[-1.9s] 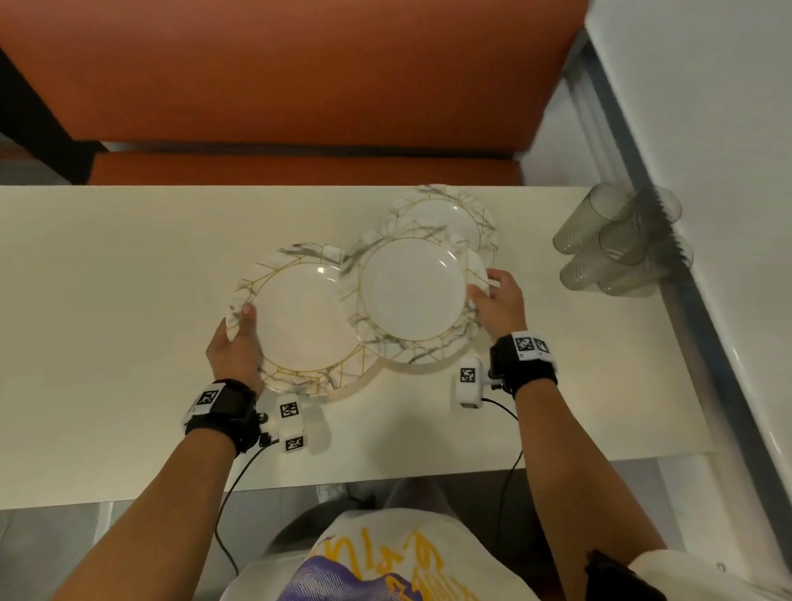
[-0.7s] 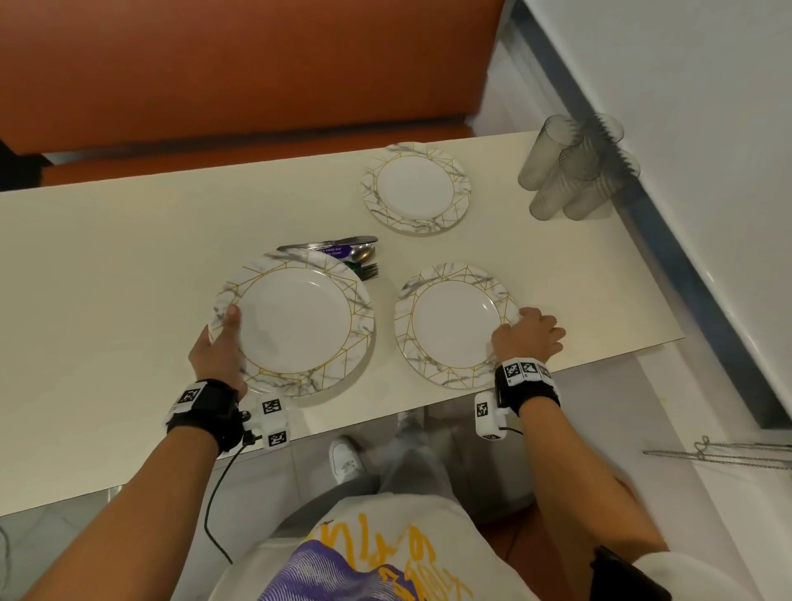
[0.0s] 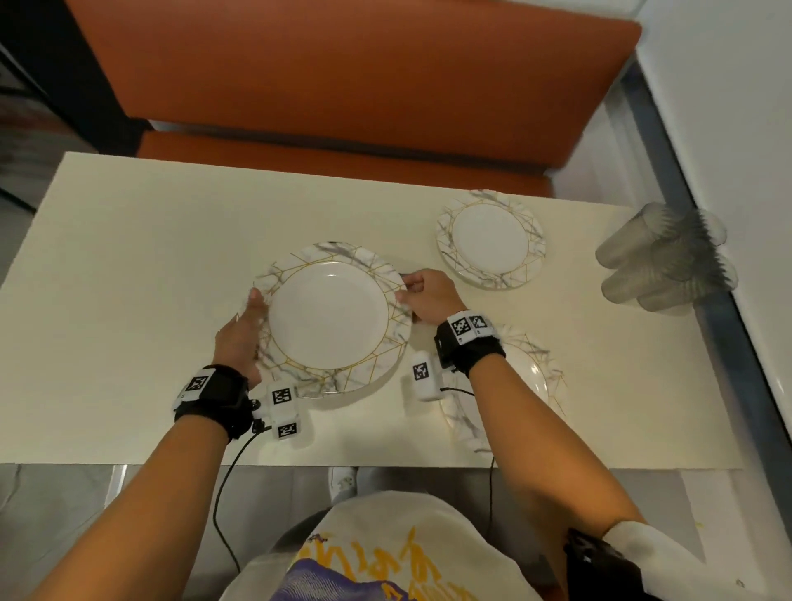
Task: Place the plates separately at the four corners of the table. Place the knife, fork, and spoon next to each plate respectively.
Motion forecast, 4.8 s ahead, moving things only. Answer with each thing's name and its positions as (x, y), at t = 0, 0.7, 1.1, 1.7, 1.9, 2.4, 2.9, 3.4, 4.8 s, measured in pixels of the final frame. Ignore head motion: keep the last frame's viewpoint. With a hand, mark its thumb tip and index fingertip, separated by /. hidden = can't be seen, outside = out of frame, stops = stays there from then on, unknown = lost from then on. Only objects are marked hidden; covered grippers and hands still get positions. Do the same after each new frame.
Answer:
white marble-rimmed plate: (329, 316) (301, 219) (296, 219) stops
white marble-rimmed plate: hidden (256, 332) (259, 326) (274, 325) (274, 345) (266, 376) (263, 383) (270, 384) (270, 384)
left hand: (262, 281)/(273, 312) (194, 317)/(196, 334) (196, 309)/(201, 324) (213, 304)/(219, 324) (222, 324)/(210, 333) (223, 354)/(213, 337) (222, 355)/(213, 337) (263, 304)/(264, 293) (373, 268)/(377, 267)
right hand: (397, 292)/(403, 283) (361, 225)/(359, 220) (353, 229)/(353, 223) (322, 264)/(321, 257) (325, 311)/(324, 293) (328, 356)/(334, 335) (326, 365)/(335, 346) (391, 307)/(387, 300) (407, 257)/(405, 257)

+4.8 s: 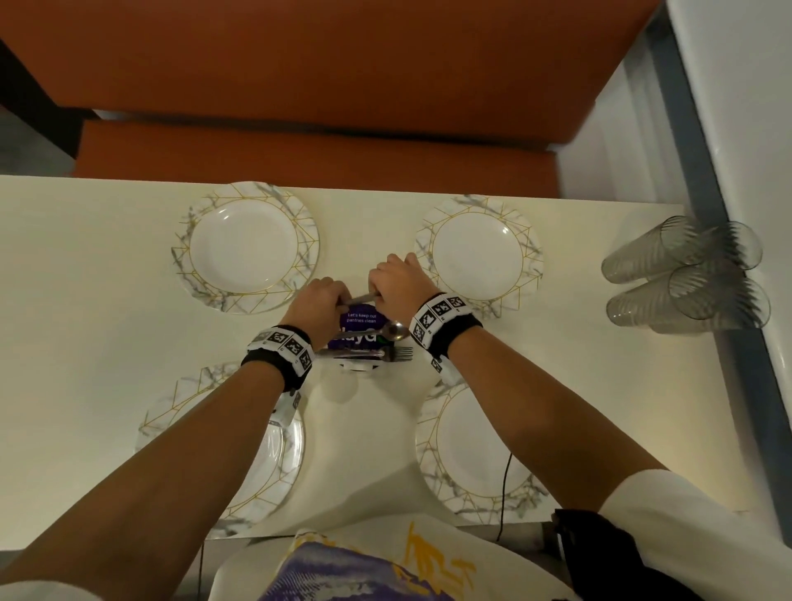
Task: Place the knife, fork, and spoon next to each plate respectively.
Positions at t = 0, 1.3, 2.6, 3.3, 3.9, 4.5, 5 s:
bunch of table knives: (360, 299) (244, 374) (246, 386) (346, 388) (469, 358) (486, 365) (488, 366)
silver table knife: hidden (328, 420) (313, 456) (321, 459) stops
silver table knife: hidden hidden hidden hidden (573, 401) (565, 426) (556, 431)
left hand: (339, 305)/(344, 303) (248, 405)/(251, 405) (246, 415)/(248, 408) (337, 424)/(342, 413) (461, 393)/(466, 382) (482, 399)/(485, 389) (483, 395)/(489, 390)
right hand: (378, 291)/(376, 290) (333, 417)/(332, 429) (317, 470)/(311, 429) (352, 402)/(351, 393) (584, 411)/(582, 413) (591, 441)/(580, 416) (577, 450)/(567, 416)

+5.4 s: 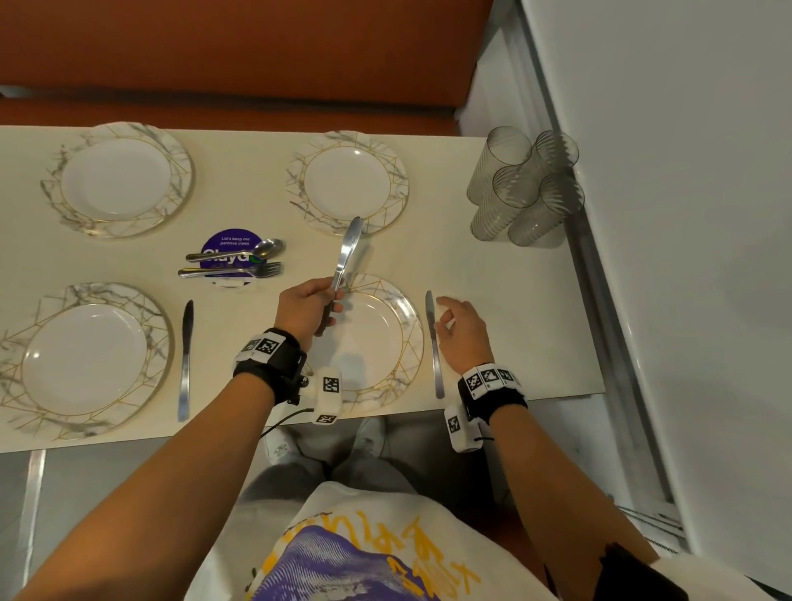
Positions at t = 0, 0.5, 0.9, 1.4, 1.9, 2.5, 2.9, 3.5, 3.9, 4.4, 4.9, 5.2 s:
bunch of table knives: (344, 264) (300, 262) (182, 217) (169, 198) hidden hidden hidden hidden hidden hidden hidden hidden
silver table knife: hidden hidden hidden hidden (242, 183) (279, 183) stops
silver table knife: hidden hidden hidden hidden (281, 181) (349, 188) (346, 187) (273, 181) (150, 193) (15, 176) (39, 181) (37, 181)
left hand: (331, 290)/(341, 285) (282, 280)/(297, 274) (154, 224)/(153, 211) (169, 202)/(163, 179) (240, 179)/(239, 169) (282, 176)/(277, 173) (281, 180)/(277, 174) (233, 183)/(238, 182) (145, 196)/(146, 191) (10, 180)/(14, 176) (30, 181)/(37, 185) (29, 179)/(36, 184)
right hand: (441, 324)/(438, 300) (320, 215)/(321, 212) (253, 210)/(248, 202) (195, 245)/(197, 238) (285, 200)/(286, 200) (351, 202)/(351, 205) (348, 200)/(349, 203) (276, 198)/(279, 199) (150, 205)/(159, 211) (83, 221)/(75, 221) (137, 224)/(132, 225) (136, 223)/(130, 224)

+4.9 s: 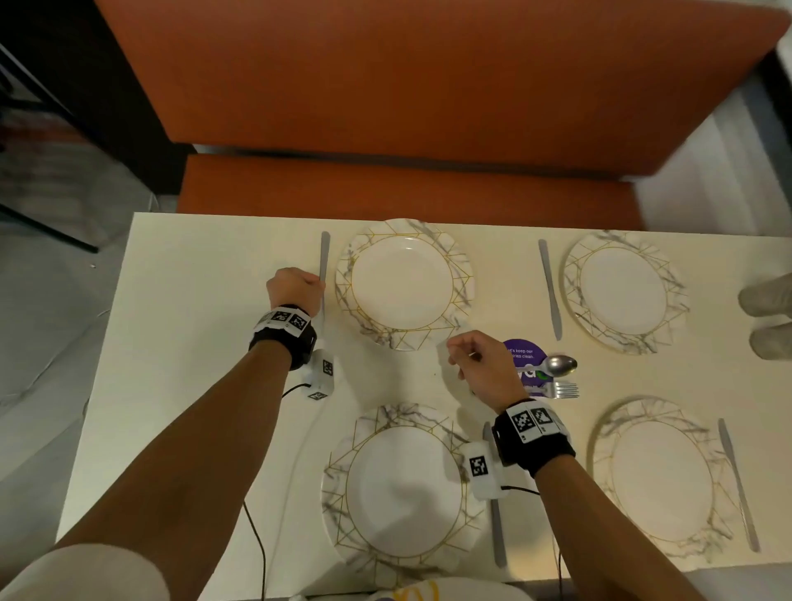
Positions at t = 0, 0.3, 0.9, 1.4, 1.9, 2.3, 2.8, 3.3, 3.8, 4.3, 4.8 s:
bunch of spoons: (544, 366) (544, 366) (544, 366) (525, 368) (538, 336) (553, 329) (527, 368) (483, 420) (462, 443) (464, 446) (508, 454)
silver spoon: hidden hidden hidden hidden hidden hidden hidden (528, 431) (522, 483) (519, 493) (519, 493)
left hand: (320, 282)/(321, 284) (321, 280)/(321, 283) (350, 292)/(348, 290) (501, 351)/(503, 347) (542, 333)/(540, 326) (572, 328)/(578, 329) (554, 378)/(545, 374) (503, 436)/(500, 429) (475, 462)/(475, 453) (477, 464)/(478, 457) (534, 477)/(523, 469)
right hand: (455, 347)/(450, 347) (453, 345)/(447, 346) (490, 353)/(485, 349) (570, 359)/(574, 358) (587, 324)/(580, 327) (605, 284)/(601, 280) (549, 352)/(547, 354) (525, 416)/(522, 423) (519, 474)/(522, 477) (515, 484)/(520, 488) (551, 460)/(544, 459)

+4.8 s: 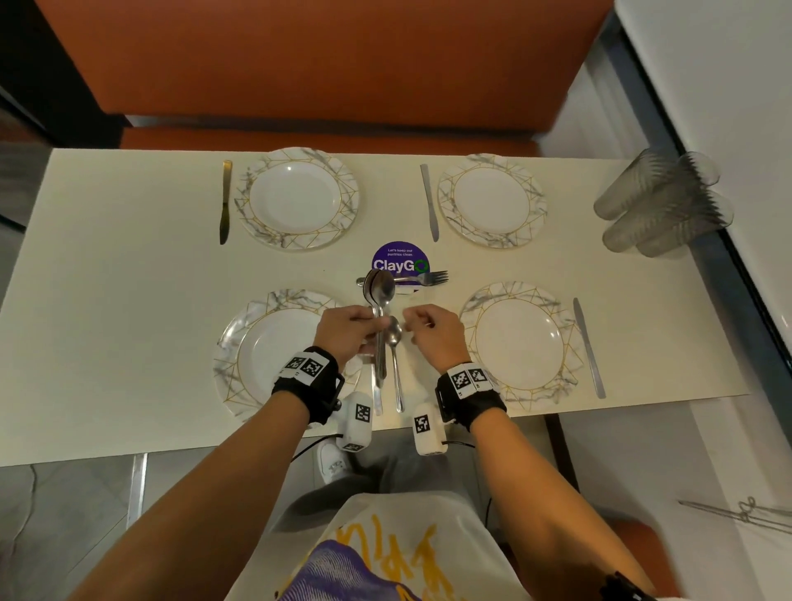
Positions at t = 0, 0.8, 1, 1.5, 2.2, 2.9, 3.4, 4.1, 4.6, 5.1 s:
bunch of spoons: (379, 320) (551, 292) (555, 288) (554, 289) (550, 291) (429, 266) (394, 237) hidden hidden hidden
silver spoon: hidden (595, 312) (606, 338) (602, 346) stops
silver spoon: hidden hidden hidden hidden hidden hidden hidden (458, 195) (492, 200) (493, 204)
left hand: (387, 322)/(382, 321) (543, 295)/(542, 299) (539, 293)/(547, 300) (531, 297)/(546, 297) (526, 297)/(541, 298) (418, 272)/(404, 256) (394, 245)/(396, 240) (417, 201)/(420, 199) (415, 199)/(412, 203) (420, 194)/(414, 202)
right hand: (406, 313)/(404, 317) (599, 298)/(596, 305) (611, 325)/(608, 333) (601, 337)/(612, 339) (599, 298)/(595, 301) (459, 253)/(456, 257) (415, 263)/(420, 260) (459, 211)/(461, 215) (491, 217)/(490, 222) (491, 222)/(491, 226)

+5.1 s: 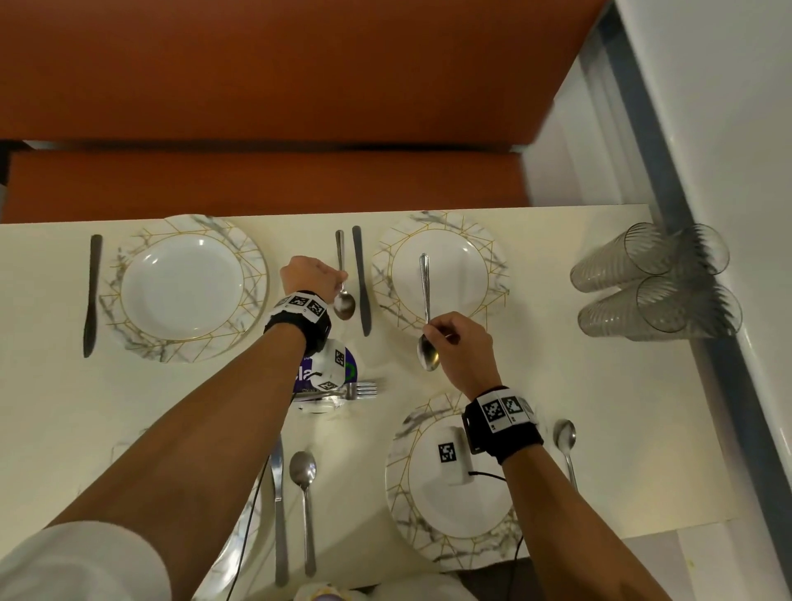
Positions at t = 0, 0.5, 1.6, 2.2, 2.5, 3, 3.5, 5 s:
silver spoon: (427, 312) (418, 314) (48, 319) (51, 293) (53, 291) (52, 293) (54, 283) (54, 283)
bunch of forks: (334, 393) (334, 393) (334, 393) (334, 393) (334, 393) (334, 393) (334, 393) (300, 377)
left hand: (348, 271)/(340, 282) (322, 263)/(327, 290) (61, 323)/(67, 322) (57, 296)/(62, 296) (61, 294)/(63, 298) (60, 297)/(58, 298) (60, 309)/(65, 316) (299, 388)/(294, 379)
right hand: (429, 327)/(429, 331) (420, 328)/(421, 332) (117, 373)/(114, 367) (149, 354)/(140, 354) (147, 350)/(137, 348) (161, 361)/(150, 359) (236, 377)/(227, 371) (304, 363)/(297, 350)

